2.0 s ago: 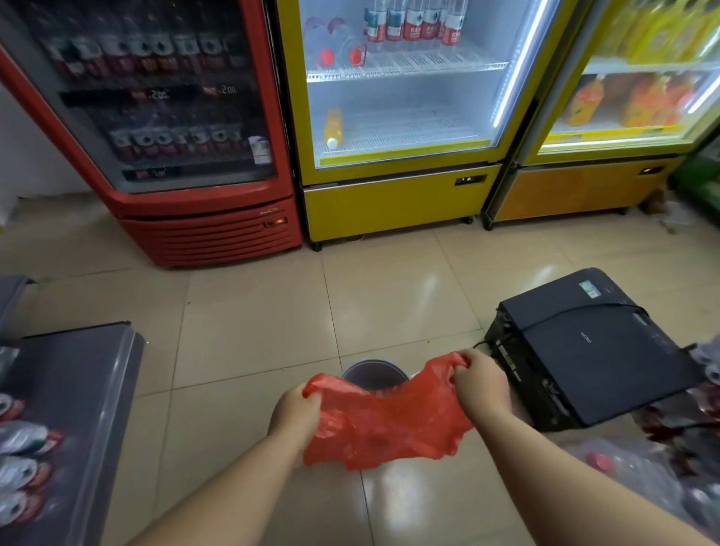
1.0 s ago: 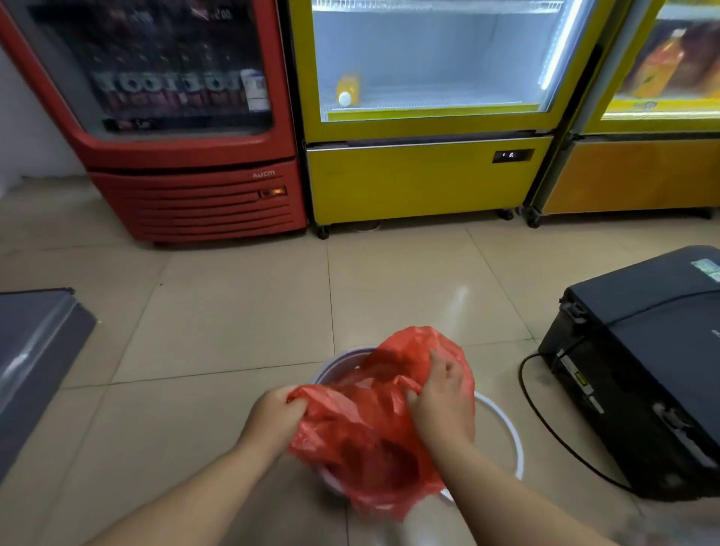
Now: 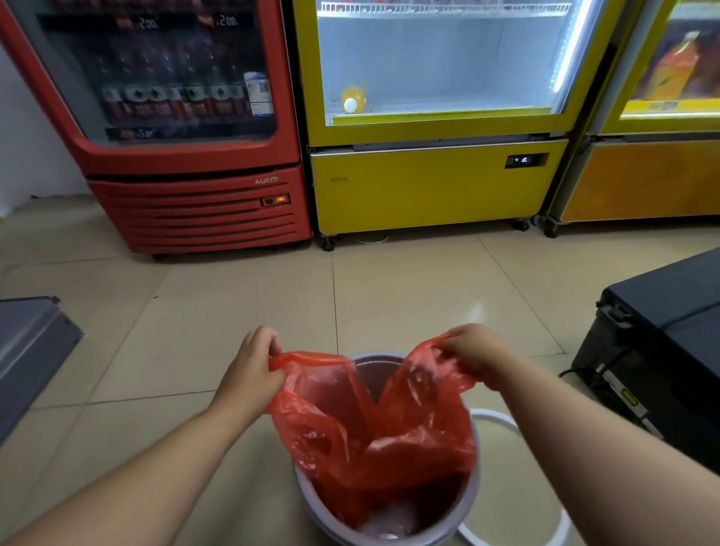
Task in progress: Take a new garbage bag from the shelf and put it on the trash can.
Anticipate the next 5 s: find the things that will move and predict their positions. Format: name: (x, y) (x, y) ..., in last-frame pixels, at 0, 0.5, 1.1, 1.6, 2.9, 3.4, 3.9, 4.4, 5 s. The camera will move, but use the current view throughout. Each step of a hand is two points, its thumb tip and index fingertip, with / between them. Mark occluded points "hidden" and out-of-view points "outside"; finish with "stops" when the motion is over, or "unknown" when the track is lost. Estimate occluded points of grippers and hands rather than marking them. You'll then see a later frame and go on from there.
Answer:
red plastic garbage bag: (375, 433) (385, 402) (386, 424) (382, 444) (381, 453) (389, 448) (384, 460) stops
left hand: (285, 369)/(280, 357) (281, 342)/(305, 338) (289, 376)/(307, 375) (349, 417)/(349, 369) (289, 445)/(298, 441) (321, 381)/(315, 357) (304, 398)/(312, 400) (362, 510)/(354, 486) (366, 426)/(374, 412)
right hand: (443, 349)/(433, 354) (466, 334)/(473, 342) (471, 377)/(476, 386) (407, 421)/(403, 404) (468, 421)/(467, 413) (436, 369)/(438, 353) (444, 388)/(435, 388) (417, 440)/(407, 412) (400, 452)/(402, 446)

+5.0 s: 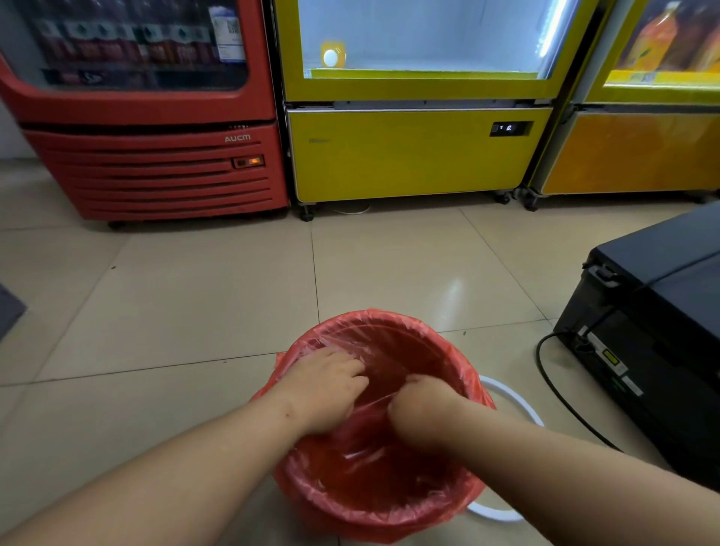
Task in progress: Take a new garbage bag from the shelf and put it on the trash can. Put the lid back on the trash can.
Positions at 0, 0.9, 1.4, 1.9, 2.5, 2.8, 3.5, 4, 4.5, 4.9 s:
white plastic ring lid: (491, 449) (491, 449) (491, 449) (491, 449) (493, 445) (494, 446) (529, 275) (382, 338) (381, 415) (377, 419)
left hand: (356, 387)/(363, 373) (343, 470)/(350, 433) (367, 431)/(365, 406) (494, 352)/(484, 309) (535, 340)/(524, 304) (522, 339)/(511, 305) (437, 267)/(414, 242) (277, 304)/(292, 293) (275, 382)/(294, 390) (276, 388)/(297, 394)
right hand: (393, 412)/(394, 408) (417, 416)/(407, 380) (430, 347)/(421, 320) (545, 373)/(554, 348) (542, 439)/(555, 440) (554, 445)/(548, 447) (591, 308)/(588, 283) (473, 332)/(460, 296) (474, 400)/(473, 396) (460, 389)/(464, 381)

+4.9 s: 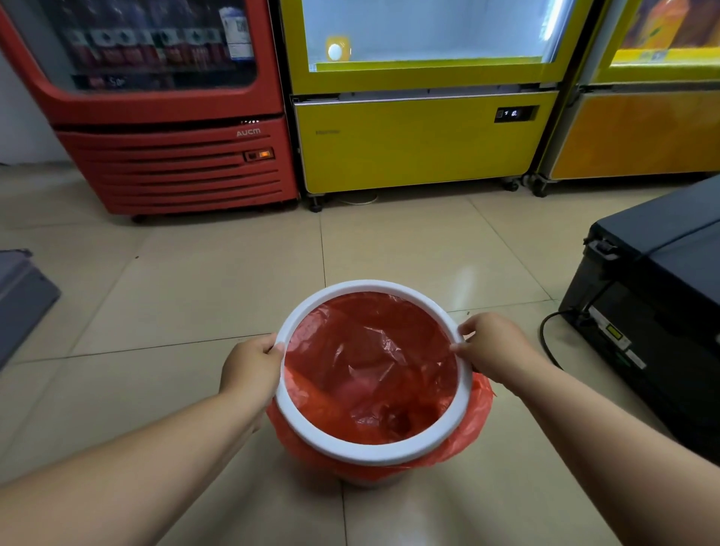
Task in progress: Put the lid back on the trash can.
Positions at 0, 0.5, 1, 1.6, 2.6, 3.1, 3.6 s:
white plastic ring lid: (371, 371) (376, 338) (379, 315) (377, 309) (381, 320) (378, 350) (377, 347)
left hand: (279, 344)/(298, 347) (290, 318)/(296, 309) (301, 303)/(304, 294) (354, 367)/(353, 369) (327, 253)/(326, 271) (341, 263)/(330, 281) (339, 262)/(329, 278)
right hand: (451, 347)/(456, 342) (445, 318)/(452, 305) (443, 308)/(445, 301) (403, 377)/(396, 369) (412, 248)/(417, 266) (390, 264)/(409, 278) (391, 262)/(411, 274)

